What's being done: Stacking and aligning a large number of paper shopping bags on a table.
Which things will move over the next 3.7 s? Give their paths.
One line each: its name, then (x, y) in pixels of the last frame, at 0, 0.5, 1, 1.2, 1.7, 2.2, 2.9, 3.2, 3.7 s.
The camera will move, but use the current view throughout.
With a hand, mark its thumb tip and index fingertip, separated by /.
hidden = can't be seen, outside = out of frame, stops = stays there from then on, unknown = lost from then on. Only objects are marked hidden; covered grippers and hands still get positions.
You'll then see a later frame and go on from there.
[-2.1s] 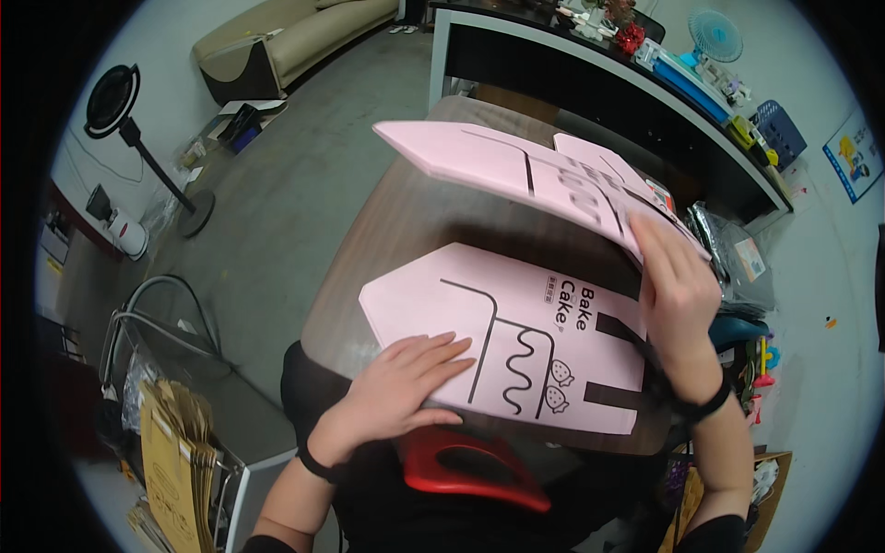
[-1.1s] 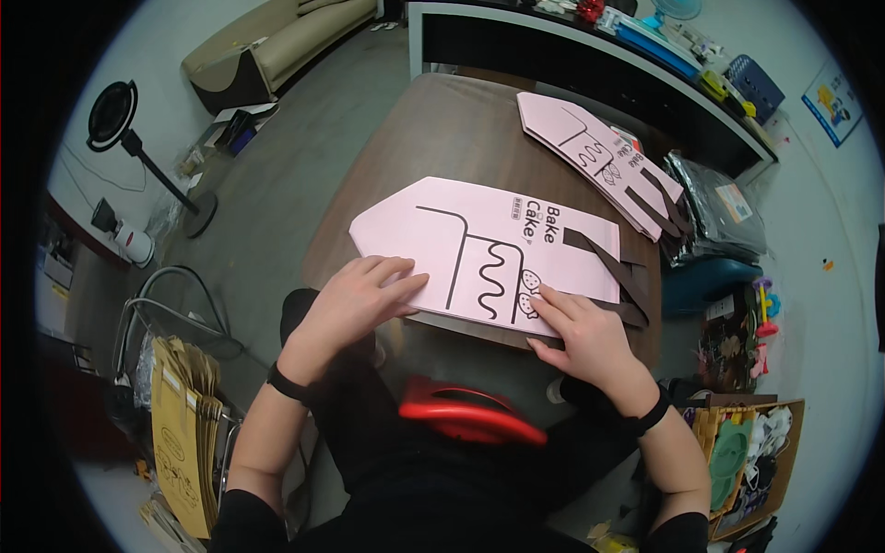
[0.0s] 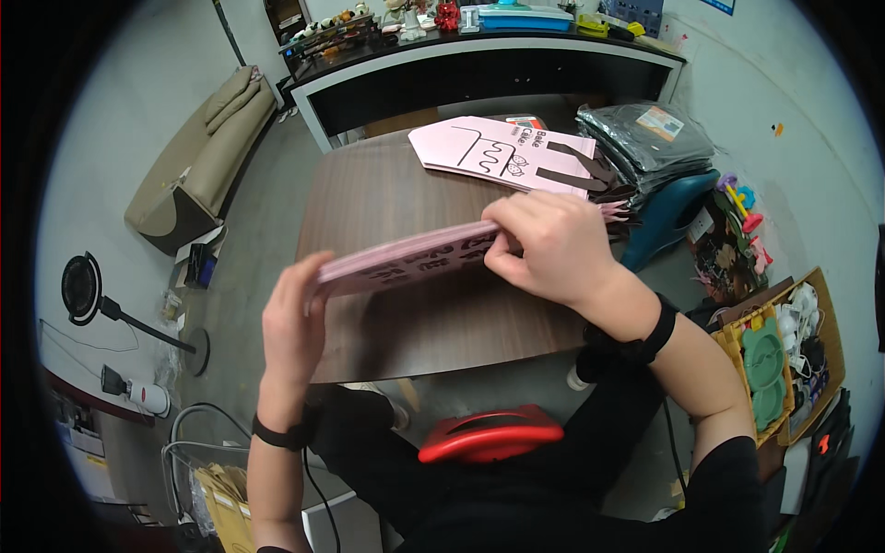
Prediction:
stack of pink shopping bags: (436, 256) (437, 249) (449, 247) (448, 245) (436, 233) (439, 291) (445, 298) stops
left hand: (316, 286)/(319, 256) (354, 255)/(335, 202) (347, 242)/(330, 211) (343, 244)/(326, 214) (314, 276)/(315, 266) (376, 373)/(362, 338) (388, 379)/(385, 345) (376, 368)/(376, 338) (382, 374)/(384, 348)
right hand: (515, 287)/(500, 267) (484, 235)/(470, 216) (534, 218)/(521, 203) (552, 211)/(540, 198) (521, 257)/(506, 248) (505, 345)/(502, 317) (514, 357)/(509, 328) (553, 346)/(551, 317) (542, 294)/(540, 264)

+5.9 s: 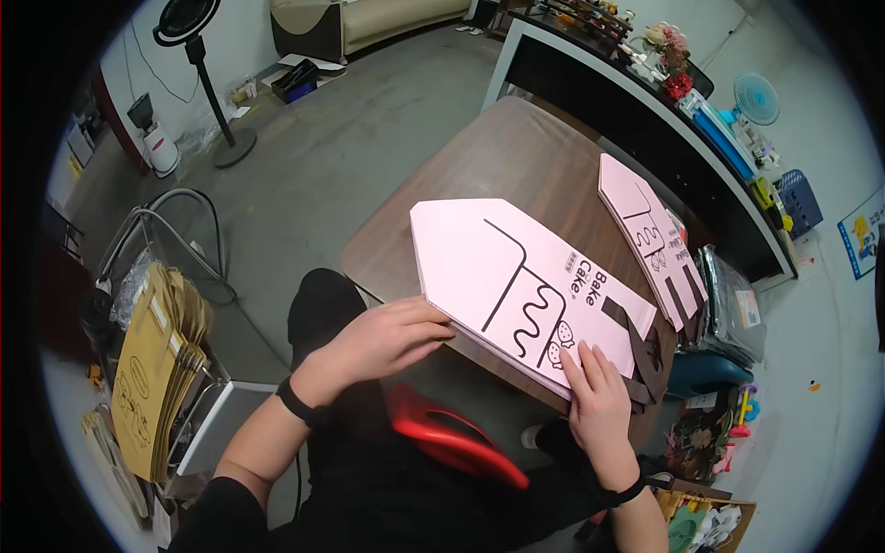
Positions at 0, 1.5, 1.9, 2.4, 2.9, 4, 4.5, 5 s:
stack of pink shopping bags: (526, 293) (529, 307) (530, 306) (540, 295) (563, 286) (574, 283) (571, 285) (574, 266)
left hand: (429, 348)/(441, 333) (409, 310)/(434, 271) (419, 321)/(460, 303) (427, 287)/(471, 276) (469, 213)/(505, 178) (486, 202)/(508, 159) (484, 198)/(501, 161) (448, 190)/(463, 176)
right hand: (564, 387)/(548, 350) (532, 398)/(546, 353) (535, 365)/(557, 323) (535, 327)/(558, 288) (603, 306)/(626, 273) (640, 310)/(661, 289) (643, 309)/(662, 293) (616, 331)/(635, 319)

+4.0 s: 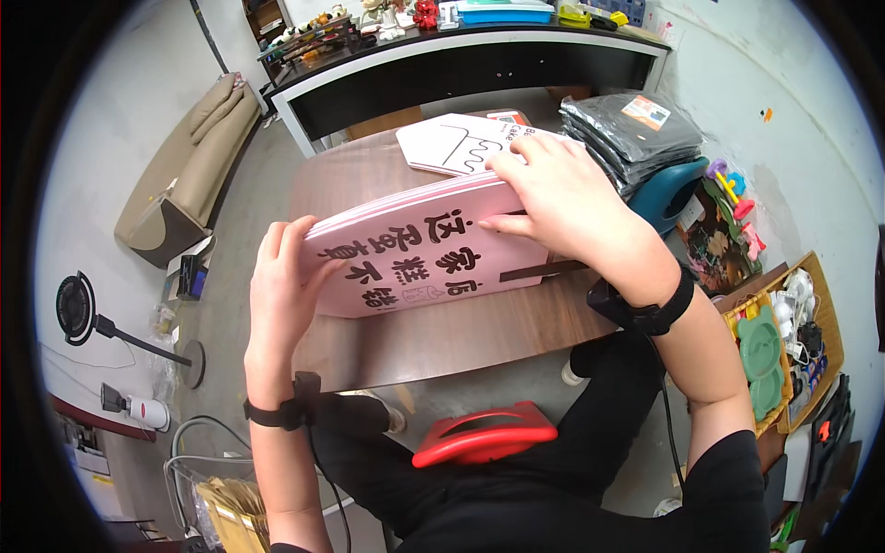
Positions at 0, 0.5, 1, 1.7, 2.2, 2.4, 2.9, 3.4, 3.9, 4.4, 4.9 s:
stack of pink shopping bags: (431, 252) (432, 254) (416, 241) (419, 278) (420, 295) (424, 284) (448, 290) (431, 288) (436, 284) (446, 304) (446, 304)
stack of pink shopping bags: (467, 147) (467, 147) (467, 147) (467, 147) (467, 147) (467, 147) (467, 147) (467, 147) (467, 147) (485, 152) (481, 145)
left hand: (324, 262)/(304, 224) (324, 259)/(305, 228) (298, 278)/(290, 264) (292, 323)/(284, 305) (295, 327)/(273, 300) (310, 284)/(297, 253) (352, 281)/(343, 248) (371, 379)/(368, 337) (368, 362)/(373, 329) (328, 358)/(335, 353) (350, 381)/(347, 375)
right hand: (515, 213)/(512, 183) (516, 211)/(515, 184) (508, 249)/(508, 227) (537, 310)/(541, 283) (553, 311)/(558, 278) (527, 234)/(531, 203) (479, 242)/(472, 209) (513, 343)/(487, 296) (511, 302)/(500, 263) (527, 195)/(530, 171) (537, 187)/(525, 175)

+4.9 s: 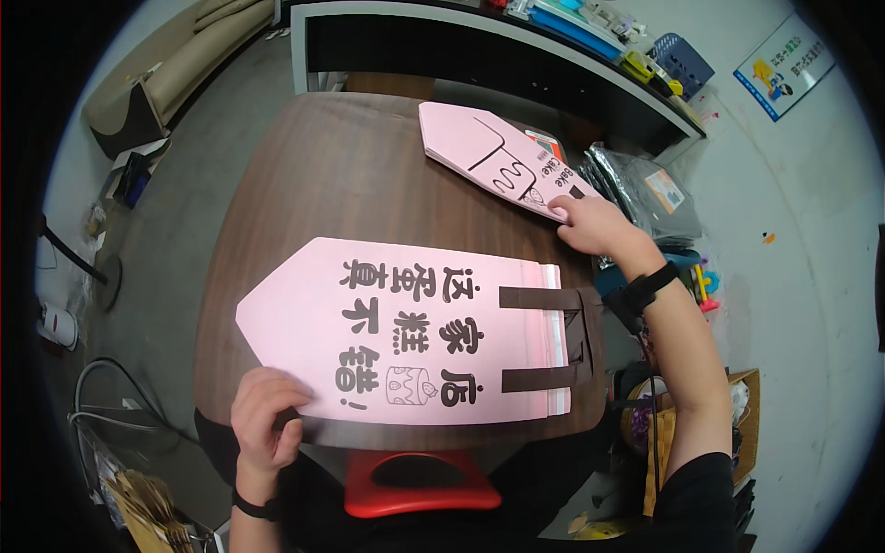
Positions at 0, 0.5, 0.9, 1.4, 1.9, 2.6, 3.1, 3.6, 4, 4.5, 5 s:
stack of pink shopping bags: (509, 163) (564, 91) (520, 137) (432, 276) (449, 242) (410, 352) (395, 352) (387, 343) (400, 337) (408, 337) (407, 334)
left hand: (297, 412)/(290, 396) (307, 396)/(302, 384) (318, 365)/(306, 345) (319, 337)/(298, 310) (281, 321)/(250, 289) (275, 340)/(246, 306) (240, 342)/(225, 306) (262, 334)/(234, 301) (275, 325)/(248, 291) (263, 311)/(242, 283) (274, 296)/(254, 253)
right hand: (544, 229)/(534, 210) (649, 170)/(644, 150) (690, 220)/(681, 189) (615, 272)/(605, 264) (646, 262)/(636, 251) (518, 293)/(512, 247) (505, 408)/(477, 372) (483, 385)/(464, 355) (464, 391)/(456, 353) (446, 400)/(448, 350) (443, 404)/(442, 353)

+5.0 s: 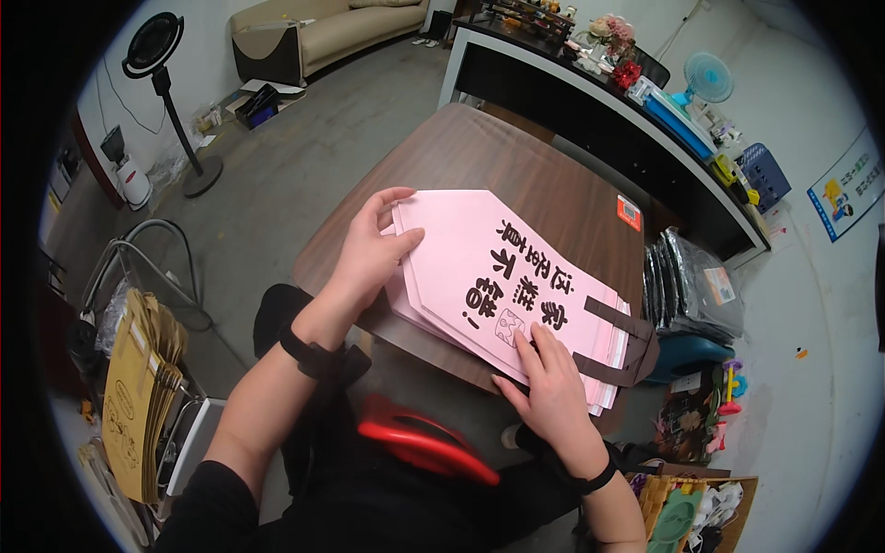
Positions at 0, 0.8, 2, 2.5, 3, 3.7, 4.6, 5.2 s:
stack of pink shopping bags: (404, 301) (404, 301) (404, 301) hidden hidden (481, 308) (510, 260) (499, 274)
stack of pink shopping bags: (509, 283) (523, 202) (505, 270) (482, 287) (486, 288) hidden hidden hidden
left hand: (401, 232)/(395, 197) (376, 189)/(381, 151) (351, 222)/(364, 209) (329, 248)/(343, 223) (361, 237)/(358, 207) (388, 257)/(383, 215) (391, 243)/(395, 189) (418, 236)/(413, 159)
right hand: (492, 378)/(511, 331) (633, 261)/(628, 237) (554, 342)/(548, 317) (508, 379)/(516, 348) (508, 386)/(526, 353) (529, 318)/(538, 259) unknown

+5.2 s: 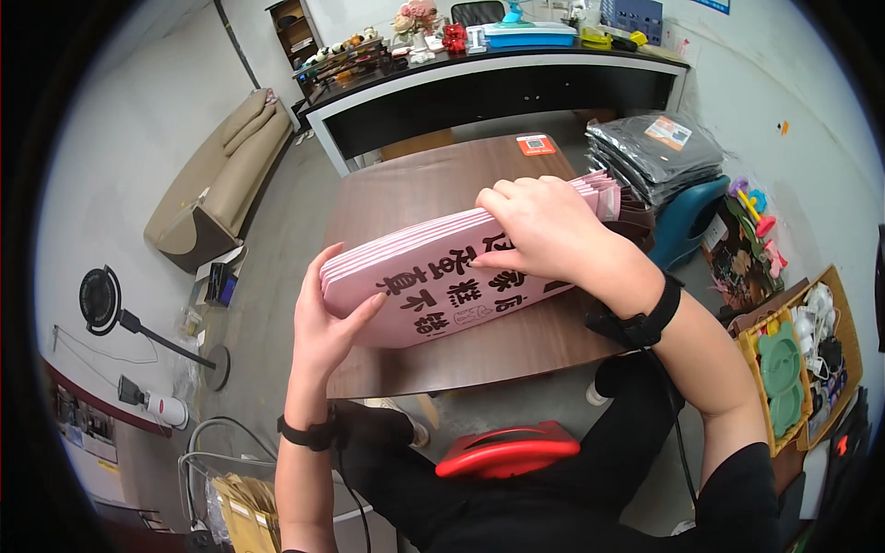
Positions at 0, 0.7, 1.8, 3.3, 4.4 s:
stack of pink shopping bags: (449, 279) (468, 274) (445, 228) (451, 221) (443, 218)
left hand: (373, 297)/(331, 246) (423, 273)/(396, 233) (383, 229)/(353, 193) (385, 222)/(370, 193) (392, 219)/(371, 191)

